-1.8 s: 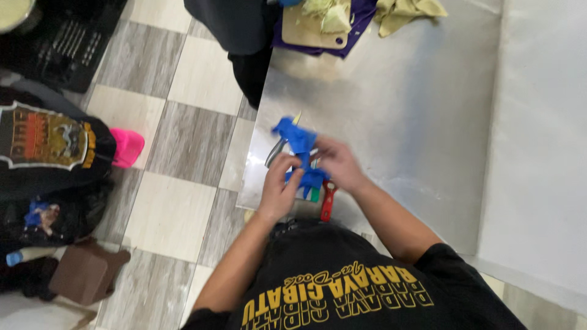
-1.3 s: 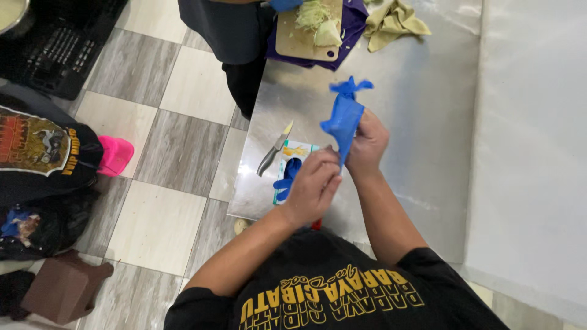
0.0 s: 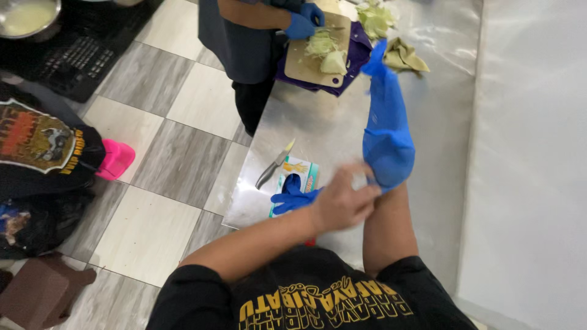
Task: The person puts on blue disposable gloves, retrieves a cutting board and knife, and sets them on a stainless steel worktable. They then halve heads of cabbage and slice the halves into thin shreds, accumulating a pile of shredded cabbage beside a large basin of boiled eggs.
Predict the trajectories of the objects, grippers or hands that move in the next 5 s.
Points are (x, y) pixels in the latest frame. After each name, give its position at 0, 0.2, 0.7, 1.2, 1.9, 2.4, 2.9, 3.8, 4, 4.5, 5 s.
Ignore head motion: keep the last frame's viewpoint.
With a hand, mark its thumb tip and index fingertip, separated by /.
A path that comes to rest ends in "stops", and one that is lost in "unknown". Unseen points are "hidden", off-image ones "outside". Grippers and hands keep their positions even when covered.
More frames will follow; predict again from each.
left hand: (371, 199)/(376, 189) (370, 185)/(365, 176) (372, 185)/(368, 171) (372, 192)/(367, 177) (384, 227)/(394, 200) (288, 200)/(293, 191) (303, 198)/(302, 196) (292, 179)/(283, 188) (300, 180)/(296, 179) (299, 168)/(301, 164) (290, 134)/(297, 148)
right hand: (387, 129)/(392, 99) (382, 114)/(387, 82) (367, 56)/(362, 24) (342, 67)/(330, 45) (508, 96)/(492, 40) (332, 214)/(324, 211) (325, 204)/(322, 185) (315, 182)/(309, 166) (306, 204)/(311, 159) (357, 162)/(351, 151) (343, 147)/(329, 136)

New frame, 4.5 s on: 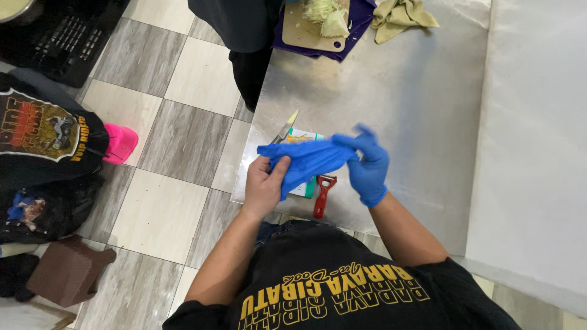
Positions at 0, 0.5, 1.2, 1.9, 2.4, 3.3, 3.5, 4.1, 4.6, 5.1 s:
left hand: (288, 159)/(291, 154) (276, 126)/(286, 139) (292, 125)/(287, 93) (300, 182)/(301, 177) (287, 182)/(284, 172) (288, 179)/(288, 179) (287, 175)/(288, 171) (231, 150)/(242, 146) (152, 138)/(170, 124) (11, 135)/(0, 97)
right hand: (347, 150)/(340, 139) (331, 136)/(319, 124) (331, 123)/(324, 124) (310, 184)/(311, 160) (305, 182)/(303, 168) (298, 170)/(294, 171) (301, 169)/(293, 168) (253, 196)/(253, 191) (226, 200)/(227, 194) (173, 206)/(175, 203)

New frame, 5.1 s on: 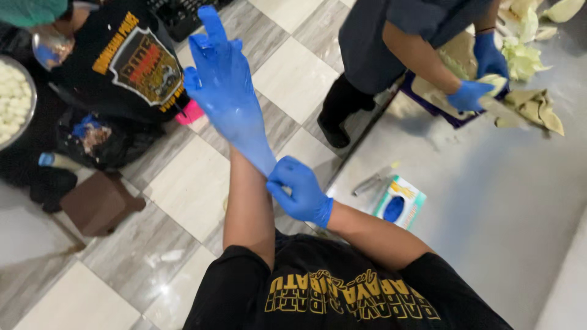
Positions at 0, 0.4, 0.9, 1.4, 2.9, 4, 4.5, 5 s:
left hand: (189, 70)/(201, 37) (197, 106)/(226, 98) (246, 75)/(260, 77) outside outside outside outside outside
right hand: (271, 185)/(275, 183) (250, 123)/(252, 104) (278, 63)/(274, 69) outside outside outside outside outside

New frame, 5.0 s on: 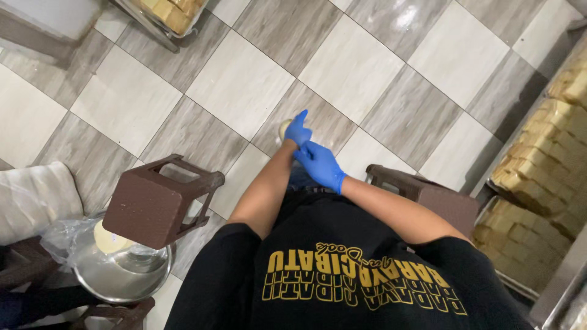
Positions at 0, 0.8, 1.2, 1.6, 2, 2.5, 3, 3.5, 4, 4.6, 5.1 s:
left hand: (313, 122)/(308, 97) outside outside outside outside/(385, 7) outside outside outside outside outside outside
right hand: (295, 154)/(304, 158) outside outside outside outside outside outside outside outside outside outside

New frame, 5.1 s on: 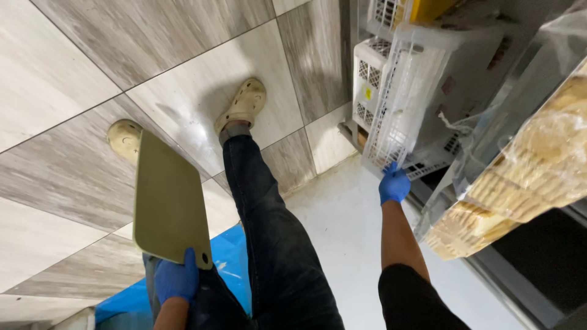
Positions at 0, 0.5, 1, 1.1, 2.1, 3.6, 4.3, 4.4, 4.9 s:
pale green cutting board: (171, 202) (168, 204) (186, 135) (189, 107) (211, 92) (221, 65) hidden hidden hidden
white plastic lattice basket: (427, 101) (429, 93) (419, 99) (421, 98) (439, 114) (439, 114) hidden hidden hidden
left hand: (191, 247)/(184, 255) (190, 247)/(183, 252) (228, 192)/(227, 190) (239, 176)/(236, 178) (257, 188)/(250, 184) (280, 142)/(280, 153) unknown
right hand: (393, 160)/(391, 168) (402, 147)/(402, 154) (393, 159)/(402, 161) (394, 158)/(404, 160) outside outside outside unknown

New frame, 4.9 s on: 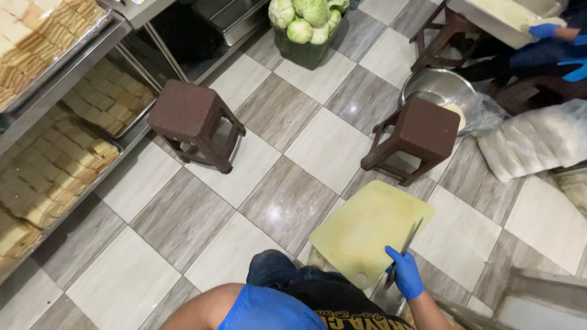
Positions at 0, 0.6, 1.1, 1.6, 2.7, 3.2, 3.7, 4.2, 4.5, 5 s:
pale green cutting board: (371, 231) (328, 80) outside (244, 14) outside outside outside stops
steel kitchen knife: (407, 243) (363, 99) outside outside hidden outside outside outside outside outside
right hand: (386, 245)/(383, 251) (347, 100)/(344, 100) (313, 8)/(312, 16) outside/(295, 0) outside outside outside outside outside outside

